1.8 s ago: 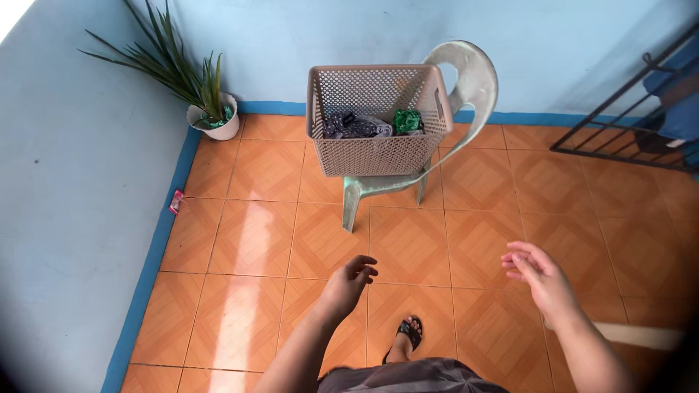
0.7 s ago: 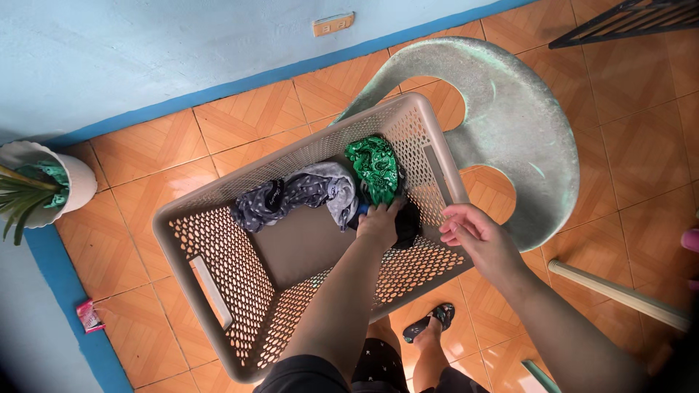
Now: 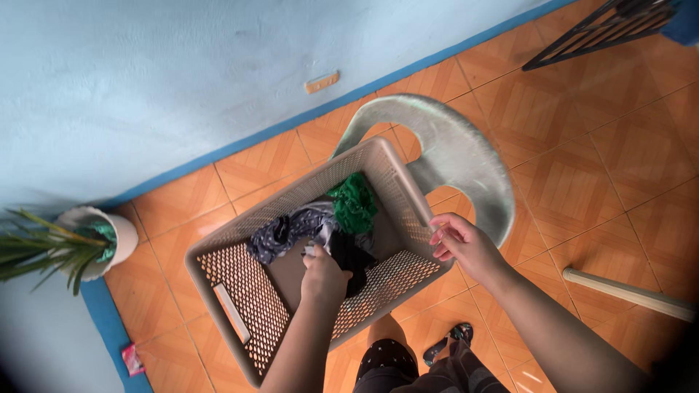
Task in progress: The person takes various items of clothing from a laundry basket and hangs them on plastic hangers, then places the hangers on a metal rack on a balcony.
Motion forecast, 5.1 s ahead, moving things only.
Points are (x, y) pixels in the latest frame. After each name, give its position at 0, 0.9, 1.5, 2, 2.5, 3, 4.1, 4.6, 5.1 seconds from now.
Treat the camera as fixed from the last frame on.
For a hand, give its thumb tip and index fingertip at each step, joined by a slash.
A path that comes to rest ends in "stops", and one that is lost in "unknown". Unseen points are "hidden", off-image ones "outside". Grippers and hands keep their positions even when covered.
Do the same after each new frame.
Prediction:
black boxer briefs with blue waistband: (349, 257) outside outside outside outside outside outside outside outside
left hand: (348, 277)/(317, 250) outside outside outside outside outside outside outside outside
right hand: (441, 234)/(431, 227) outside outside outside outside outside outside outside outside

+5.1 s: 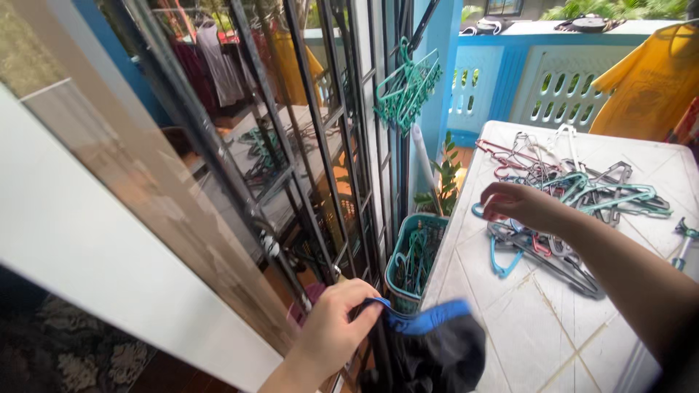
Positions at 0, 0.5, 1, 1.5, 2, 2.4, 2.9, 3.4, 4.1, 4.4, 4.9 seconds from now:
black boxer briefs with blue waistband: (435, 347) (391, 237) (401, 242) (398, 248) (384, 255) (394, 259) (396, 260) (430, 263) (318, 373) outside outside
green plastic clip hanger: hidden (410, 80) (418, 71) (437, 42) (435, 31) (464, 91) (543, 126) (552, 200) (351, 208) (298, 244) (288, 254)
left hand: (377, 308)/(372, 304) (390, 220)/(389, 225) (391, 233)/(389, 237) (393, 241)/(392, 244) (387, 252)/(379, 261) (386, 253)/(384, 260) (415, 195)/(405, 189) (430, 223)/(419, 217) (318, 324)/(316, 332) (302, 388)/(301, 391) (295, 392)/(300, 369)
right hand: (485, 206)/(479, 207) (399, 116)/(407, 112) (419, 93)/(424, 99) (455, 61)/(459, 70) (455, 32)/(460, 42) (507, 100)/(501, 111) (637, 181)/(621, 189) (664, 269)/(641, 273) (422, 126)/(426, 144) (361, 152)/(369, 169) (398, 269)/(396, 261)

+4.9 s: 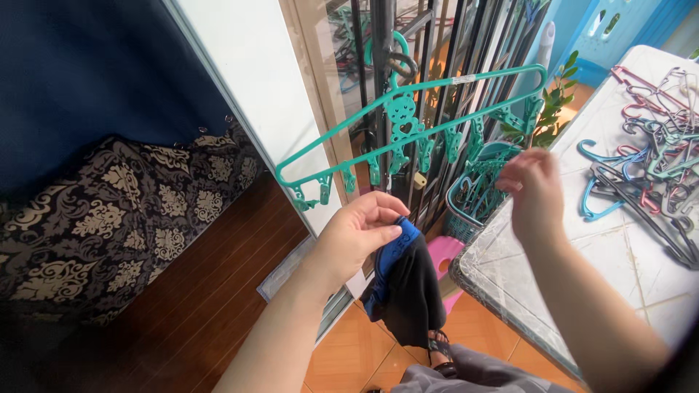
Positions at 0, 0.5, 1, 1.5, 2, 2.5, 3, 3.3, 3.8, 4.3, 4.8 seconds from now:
black boxer briefs with blue waistband: (406, 284) (480, 251) (566, 201) (542, 188) (547, 235) (516, 203) (528, 207) (537, 194) (519, 205) (526, 193) (503, 203)
green plastic clip hanger: (404, 118) (404, 118) (404, 118) (404, 118) (404, 118) (407, 114) (415, 113) (426, 114) stops
left hand: (402, 233)/(409, 216) (480, 221)/(475, 191) (424, 242)/(419, 237) (430, 217)/(418, 211) (558, 176)/(530, 158) (526, 151)/(521, 154) (521, 133)/(520, 136) (534, 132)/(541, 126) (511, 128)/(509, 117) (512, 121)/(506, 112) (478, 188)/(452, 185)
right hand: (516, 161)/(515, 154) (489, 195)/(487, 187) (665, 97)/(656, 94) (645, 124)/(631, 128) (571, 156)/(566, 146) (528, 86)/(523, 90) (539, 84)/(538, 97) (559, 85)/(555, 103) (566, 94)/(554, 90) (563, 94)/(558, 93) (555, 99)/(567, 57)

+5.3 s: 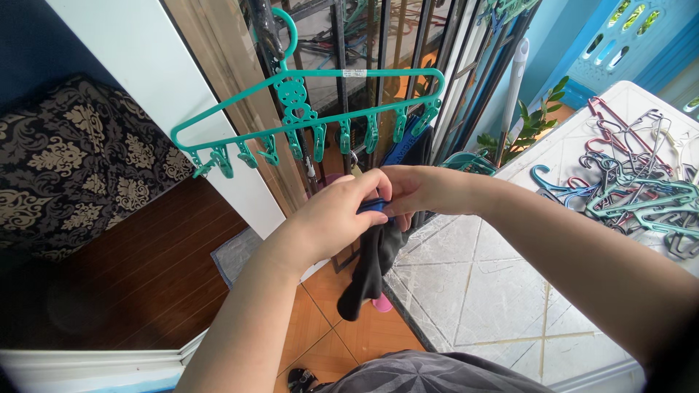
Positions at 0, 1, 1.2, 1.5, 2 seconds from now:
black boxer briefs with blue waistband: (382, 235) (394, 197) (396, 203) (408, 209) (401, 200)
left hand: (383, 220)/(383, 196) (378, 157)/(375, 154) (380, 156)/(377, 151) (380, 157)/(383, 152) (380, 157)/(383, 153)
right hand: (384, 208)/(371, 198) (398, 133)/(397, 113) (400, 134)/(396, 112) (393, 139)/(393, 125) (392, 149)/(393, 140)

